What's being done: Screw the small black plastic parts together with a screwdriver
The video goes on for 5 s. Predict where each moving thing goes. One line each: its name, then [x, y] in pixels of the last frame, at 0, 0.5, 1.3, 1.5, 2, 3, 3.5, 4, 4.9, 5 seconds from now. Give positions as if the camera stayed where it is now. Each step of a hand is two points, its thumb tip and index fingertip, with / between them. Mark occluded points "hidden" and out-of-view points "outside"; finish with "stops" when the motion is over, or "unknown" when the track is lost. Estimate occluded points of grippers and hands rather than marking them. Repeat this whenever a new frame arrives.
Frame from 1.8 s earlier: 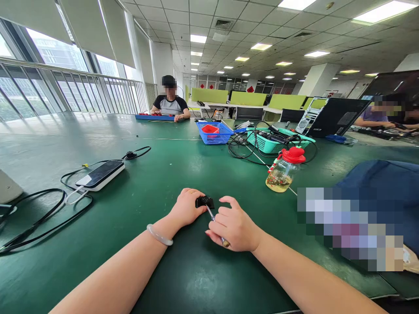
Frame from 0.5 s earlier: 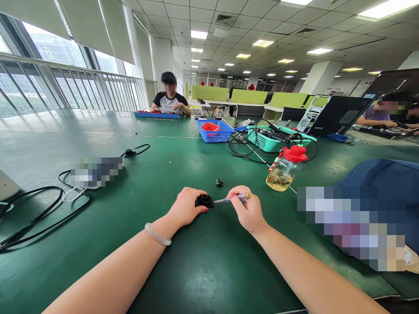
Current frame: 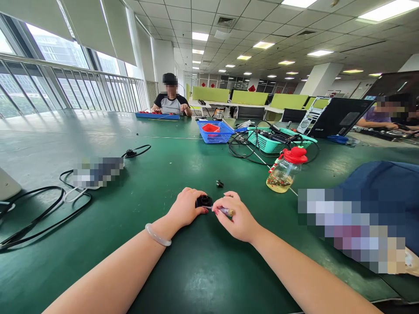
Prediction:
screwdriver with clear handle: [221, 210] [227, 202] [231, 188] stops
black plastic housing: [204, 202] [203, 202] [205, 201] [205, 203] [202, 198] [81, 220] [63, 223] [66, 222] [68, 227] [68, 227]
small black plastic insert: [219, 184] [219, 184] [220, 184] [215, 189] [203, 194] hidden hidden hidden hidden hidden
flat black plastic cover: hidden hidden hidden hidden [172, 200] [101, 225] [48, 243] [46, 243] hidden hidden
left hand: [207, 210]/[208, 197] [207, 208]/[207, 196] [200, 194]/[200, 193] [209, 206]/[212, 198] [206, 202]/[207, 187] [97, 216]/[102, 209] [64, 217]/[69, 205] [74, 208]/[74, 202] unknown
right hand: [220, 210]/[217, 215] [225, 201]/[221, 206] [230, 189]/[226, 188] [229, 190]/[225, 191] [233, 188]/[227, 192] stops

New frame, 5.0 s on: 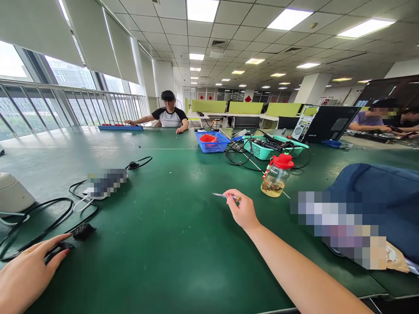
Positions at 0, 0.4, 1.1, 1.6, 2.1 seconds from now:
black plastic housing: [83, 231] [87, 225] [91, 224] [88, 229] [84, 231]

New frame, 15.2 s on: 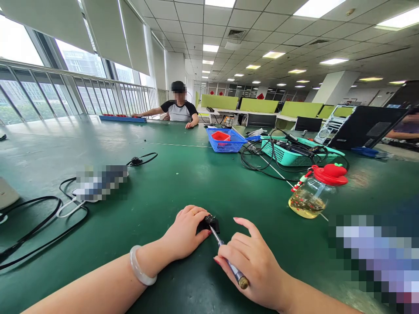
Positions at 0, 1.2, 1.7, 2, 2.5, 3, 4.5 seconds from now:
screwdriver with clear handle: [225, 253] [238, 218] [237, 227] [236, 228] [252, 215] [250, 203] [234, 209]
black plastic housing: [209, 224] [209, 226] [207, 226] [207, 226] [210, 221] [208, 223] [199, 218]
small black plastic insert: hidden [227, 204] [227, 204] [227, 204] [227, 204] [225, 204] [209, 209]
left hand: [207, 231]/[212, 220] [210, 238]/[210, 222] [210, 236]/[209, 221] [209, 234]/[209, 221] [206, 218]/[210, 205] [200, 219]/[197, 214] [201, 224]/[205, 210]
right hand: [223, 253]/[220, 258] [236, 216]/[231, 218] [236, 227]/[231, 230] [236, 229]/[230, 228] [250, 217]/[245, 213] [251, 199]/[248, 199] [243, 206]/[231, 207]

